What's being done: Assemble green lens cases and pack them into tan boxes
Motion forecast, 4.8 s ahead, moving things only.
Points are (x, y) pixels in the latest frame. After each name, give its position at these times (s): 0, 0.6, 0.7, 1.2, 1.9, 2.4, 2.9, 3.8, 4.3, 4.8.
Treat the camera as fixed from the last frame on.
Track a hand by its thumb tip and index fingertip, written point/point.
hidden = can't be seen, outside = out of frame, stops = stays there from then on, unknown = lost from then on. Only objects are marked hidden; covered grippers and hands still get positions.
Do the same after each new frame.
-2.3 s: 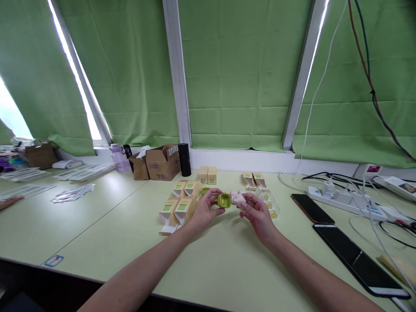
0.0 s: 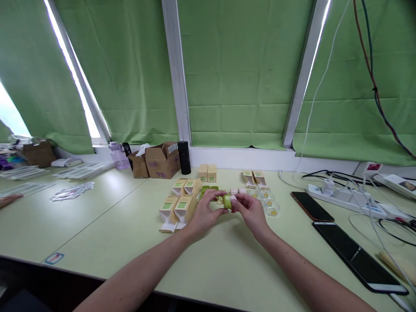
white lens holder insert: (233, 202) (232, 197) (230, 199) (230, 203) (225, 202) stops
left hand: (229, 210)/(227, 195) (228, 203)/(226, 193) (225, 199)/(227, 195) (226, 200)/(232, 199) (228, 201)/(229, 192) (226, 199)/(226, 191) (226, 199)/(227, 191) (231, 204)/(230, 195) stops
right hand: (231, 199)/(231, 198) (235, 195)/(233, 202) (233, 197)/(233, 196) (232, 207)/(228, 197) (231, 206)/(224, 196) stops

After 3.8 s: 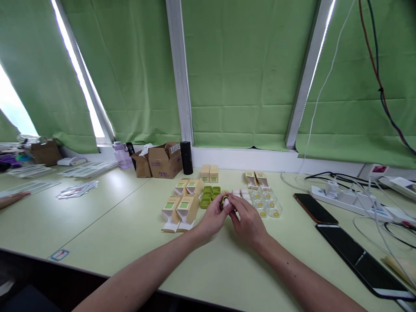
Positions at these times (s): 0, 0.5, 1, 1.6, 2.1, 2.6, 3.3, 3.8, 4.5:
green lens case base: (224, 201) (223, 201) (224, 201) (225, 201) (231, 197) (230, 201) (223, 192) (223, 192) (220, 188)
white lens holder insert: (227, 202) (227, 202) (227, 202) (227, 201) (236, 194) hidden hidden hidden hidden
clear plastic case lid: (262, 213) (262, 213) (262, 213) (262, 213) hidden hidden hidden hidden (235, 205)
left hand: (233, 204)/(233, 195) (233, 204)/(233, 195) (232, 203)/(231, 191) (231, 203)/(232, 191) (222, 199)/(222, 189) (227, 208)/(233, 193) (223, 193)/(224, 193) (224, 194)/(224, 193) (219, 189)/(221, 194)
right hand: (233, 208)/(226, 198) (233, 208)/(226, 198) (232, 208)/(226, 196) (233, 207)/(229, 196) (236, 198)/(237, 194) (241, 195)/(236, 205) (258, 206)/(255, 206) (249, 219)/(246, 220) (232, 209)/(231, 196)

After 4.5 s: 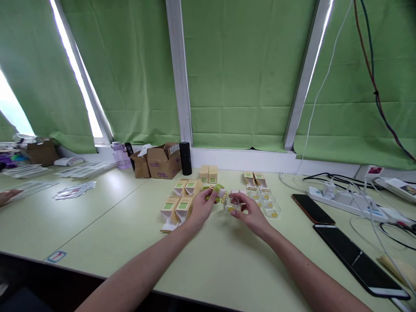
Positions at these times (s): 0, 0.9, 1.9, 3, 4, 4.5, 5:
green lens case base: (218, 189) (219, 189) (222, 196) (226, 201) (228, 200) (229, 200) (234, 198)
left hand: (218, 190)/(220, 195) (219, 190)/(220, 196) (224, 196)/(224, 201) (228, 200)/(228, 204) (225, 198)/(225, 195) (229, 206)/(226, 196) (225, 202)/(225, 195)
right hand: (231, 210)/(229, 197) (230, 208)/(234, 194) (228, 208)/(232, 200) (230, 208)/(231, 198) (231, 206)/(233, 195) (232, 204)/(233, 196) (240, 198)/(238, 196)

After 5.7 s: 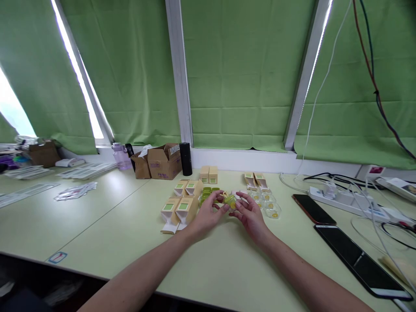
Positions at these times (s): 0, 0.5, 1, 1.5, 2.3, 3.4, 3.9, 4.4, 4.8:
green lens case base: (229, 201) (228, 204) (226, 209) (231, 219) stops
clear plastic case lid: (232, 205) (233, 205) (228, 215) (231, 227) stops
tan box with green label: (250, 179) (250, 179) (250, 179) (247, 177) (220, 187) (230, 201) (233, 202) (220, 185) (223, 187)
left hand: (230, 205)/(225, 194) (233, 212)/(229, 197) (231, 219)/(232, 205) (235, 232)/(237, 215) unknown
right hand: (237, 203)/(238, 194) (232, 208)/(237, 194) (257, 181)/(250, 180) (248, 186)/(246, 187) (235, 218)/(216, 206) (244, 209)/(237, 201) (243, 210)/(242, 195) (241, 209)/(241, 191) (240, 210)/(233, 195)

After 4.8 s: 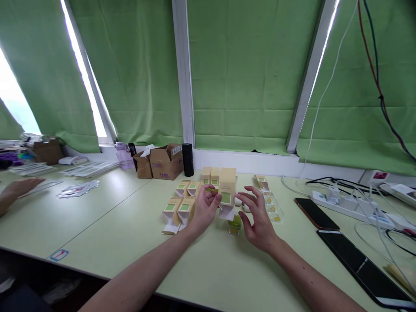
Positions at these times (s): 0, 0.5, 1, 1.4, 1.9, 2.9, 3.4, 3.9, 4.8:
tan box with green label: (227, 188) (231, 190) (233, 193) (232, 194) (232, 195) (234, 195) (235, 193) (233, 193) (231, 194)
left hand: (220, 194)/(214, 190) (220, 195)/(218, 193) (229, 209)/(227, 194) (228, 206)/(227, 195) (228, 206)/(227, 197) (231, 210)/(230, 197) (236, 220)/(232, 193) (231, 212)/(227, 196) (230, 209)/(226, 198)

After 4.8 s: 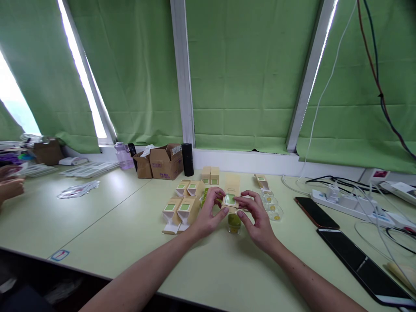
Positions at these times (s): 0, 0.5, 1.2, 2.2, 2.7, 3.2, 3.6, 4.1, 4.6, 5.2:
green lens case base: (234, 221) (234, 221) (234, 221) (234, 221) (234, 221) (234, 221) (234, 221) (234, 221) (243, 212) (244, 211)
clear plastic case lid: (234, 231) (234, 231) (234, 231) (234, 231) (234, 231) (234, 231) (234, 231) (232, 229) (241, 219) (242, 219)
tan box with green label: (231, 193) (231, 192) (232, 192) (231, 192) (233, 185) (229, 188) (224, 188) (221, 192) (228, 206) (230, 212)
left hand: (229, 208)/(225, 198) (229, 208)/(225, 198) (231, 212)/(231, 194) (230, 207)/(231, 195) (230, 209)/(232, 191) (226, 202)/(222, 185) (225, 199)/(216, 183) (221, 196)/(215, 186) (222, 210)/(224, 196) (224, 206)/(224, 199)
right hand: (240, 211)/(235, 200) (239, 212)/(234, 201) (238, 211)/(236, 199) (240, 207)/(235, 201) (238, 209)/(234, 197) (235, 216)/(233, 196) (235, 222)/(227, 205) (236, 224)/(229, 212) (245, 217)/(242, 213) (246, 216)/(243, 211)

